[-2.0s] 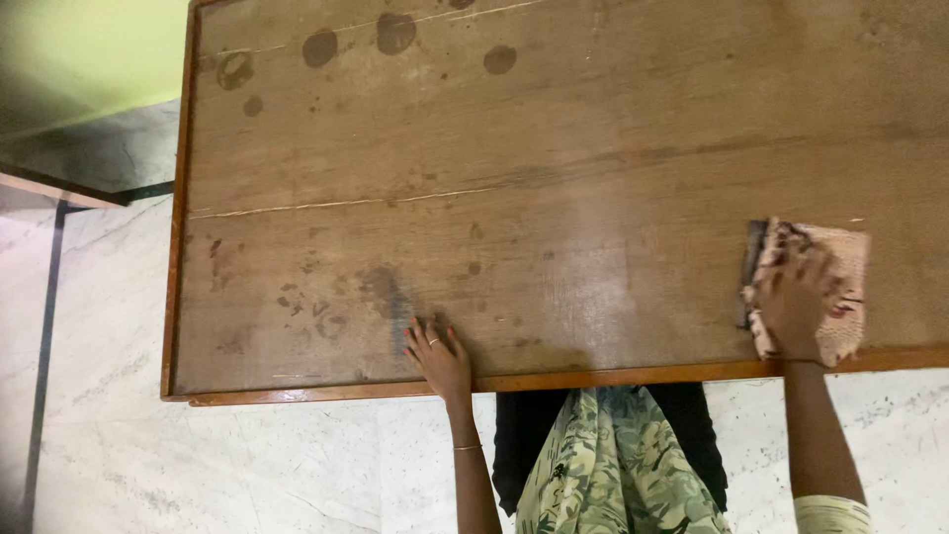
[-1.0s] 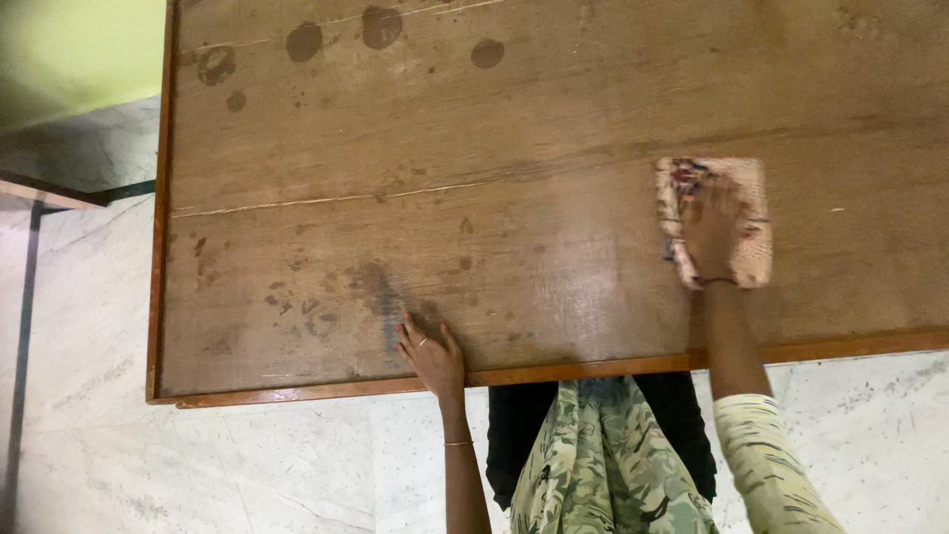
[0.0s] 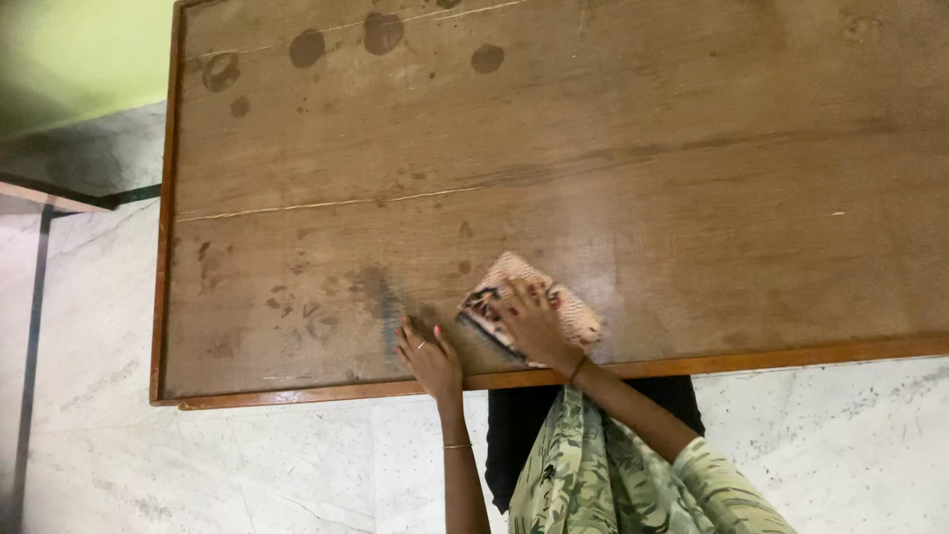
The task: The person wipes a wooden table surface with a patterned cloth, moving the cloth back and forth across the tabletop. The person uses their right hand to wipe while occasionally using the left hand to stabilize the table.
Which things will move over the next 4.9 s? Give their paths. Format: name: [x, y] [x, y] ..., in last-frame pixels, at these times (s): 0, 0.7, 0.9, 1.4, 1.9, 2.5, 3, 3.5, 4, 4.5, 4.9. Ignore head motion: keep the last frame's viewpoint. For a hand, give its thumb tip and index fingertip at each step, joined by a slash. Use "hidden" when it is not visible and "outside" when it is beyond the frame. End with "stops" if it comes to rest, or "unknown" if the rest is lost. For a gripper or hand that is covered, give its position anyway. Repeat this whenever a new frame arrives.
folded pink patterned cloth: [529, 310] [763, 243] [874, 275] [688, 290] [505, 314] [808, 278] [633, 284] [529, 310] [817, 270] [600, 291] [517, 284]
right hand: [496, 322]/[487, 291] [741, 216]/[758, 193] [852, 245]/[885, 229] [662, 268]/[677, 241] [474, 323]/[466, 294] [779, 255]/[806, 230] [603, 273]/[610, 244] [498, 317]/[490, 287] [790, 243]/[817, 221] [569, 287]/[565, 256] [484, 287]/[480, 259]

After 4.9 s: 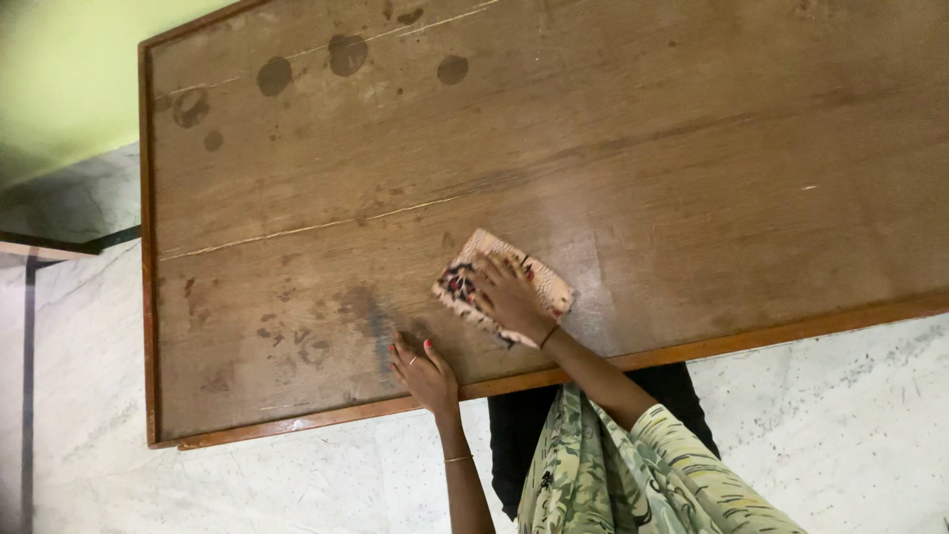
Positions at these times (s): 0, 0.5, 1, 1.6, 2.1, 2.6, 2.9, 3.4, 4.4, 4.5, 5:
folded pink patterned cloth: [503, 289] [801, 227] [696, 284] [533, 250] [839, 240] [628, 264] [469, 318] [641, 208] [542, 306] [508, 305] [693, 205]
right hand: [471, 295]/[464, 267] [780, 196]/[808, 175] [667, 267]/[686, 240] [499, 249]/[499, 220] [819, 206]/[854, 188] [600, 250]/[605, 217] [441, 337]/[429, 308] [613, 195]/[630, 168] [512, 312]/[510, 281] [479, 314]/[473, 284] [666, 189]/[686, 163]

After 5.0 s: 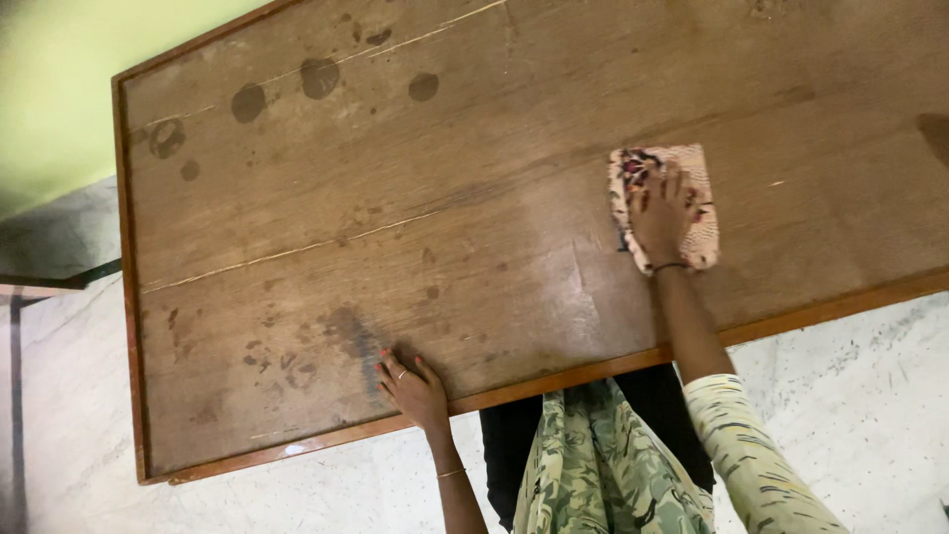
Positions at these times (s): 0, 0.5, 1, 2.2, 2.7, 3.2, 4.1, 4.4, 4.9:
folded pink patterned cloth: [664, 208] [794, 261] [517, 323] [702, 274] [497, 322] [753, 230] [473, 283] [596, 192] [856, 238]
right hand: [638, 194]/[654, 168] [769, 239]/[804, 218] [486, 339]/[480, 306] [677, 253]/[698, 229] [469, 333]/[460, 306] [720, 206]/[752, 180] [441, 290]/[438, 261] [562, 184]/[581, 154] [831, 212]/[875, 193]

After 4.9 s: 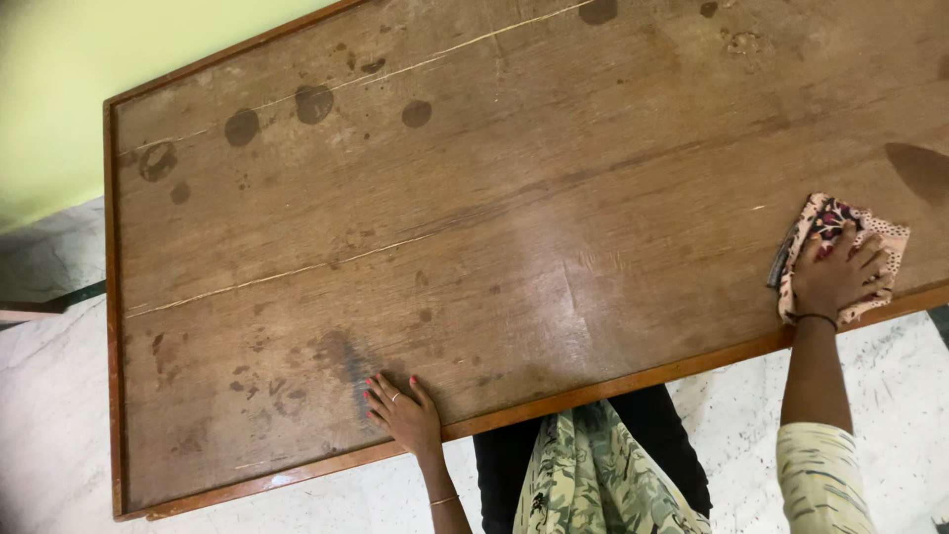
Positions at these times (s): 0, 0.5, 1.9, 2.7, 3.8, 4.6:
folded pink patterned cloth: [838, 260] [597, 297] [742, 286] [513, 290] [557, 329] [706, 237]
right hand: [814, 234]/[854, 217] [569, 287]/[565, 271] [716, 270]/[752, 239] [478, 294]/[480, 261] [529, 347]/[524, 312] [678, 212]/[706, 186]

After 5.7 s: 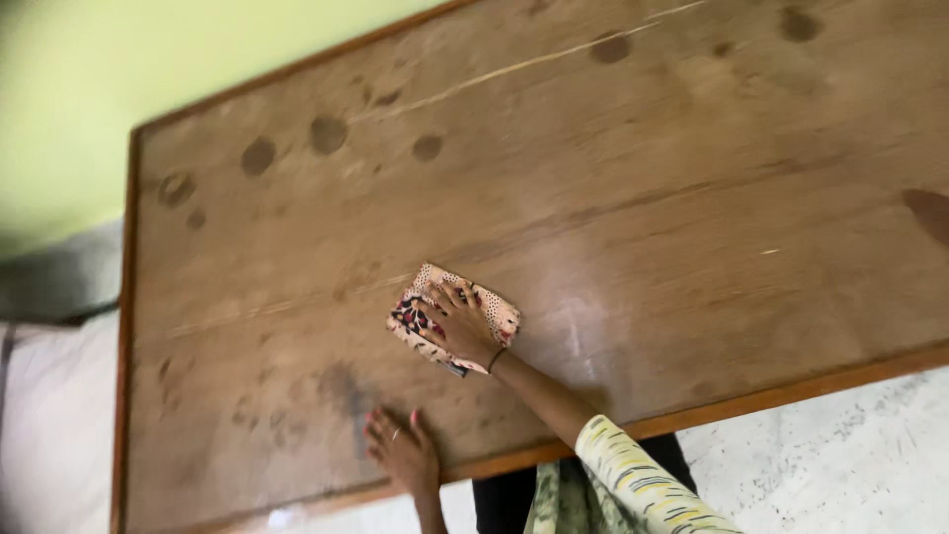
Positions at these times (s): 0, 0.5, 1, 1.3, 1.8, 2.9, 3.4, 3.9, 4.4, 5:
folded pink patterned cloth: [454, 319] [679, 202] [859, 287] [734, 309] [479, 390] [272, 437] [262, 406] [506, 269] [352, 328] [324, 360]
right hand: [421, 332]/[418, 302] [648, 186]/[677, 161] [833, 256]/[880, 241] [699, 289]/[726, 260] [451, 403]/[443, 372] [566, 312]/[578, 290] [565, 306]/[576, 288] [578, 301]/[579, 280] [583, 303]/[588, 279] [575, 301]/[582, 281]

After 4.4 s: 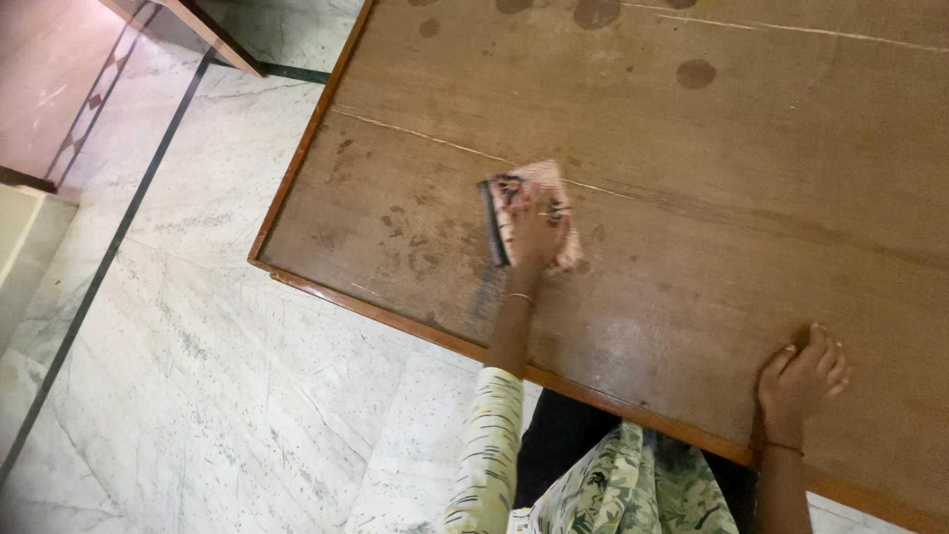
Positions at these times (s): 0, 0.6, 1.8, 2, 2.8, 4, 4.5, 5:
folded pink patterned cloth: [531, 218] [496, 231] [377, 269] [405, 265] [750, 306] [454, 287] [705, 375] [777, 379]
left hand: [569, 218]/[548, 186] [528, 215]/[495, 196] [402, 248]/[370, 240] [430, 239]/[396, 228] [779, 346]/[804, 309] [477, 261]/[441, 254] [747, 389]/[735, 344] [548, 321]/[519, 288]
right hand: [790, 346]/[815, 328] [784, 339]/[805, 325] [776, 339]/[831, 325] [776, 339]/[830, 326] [812, 345]/[854, 338] [774, 343]/[806, 331] [803, 357]/[813, 346] [737, 358]/[767, 339]

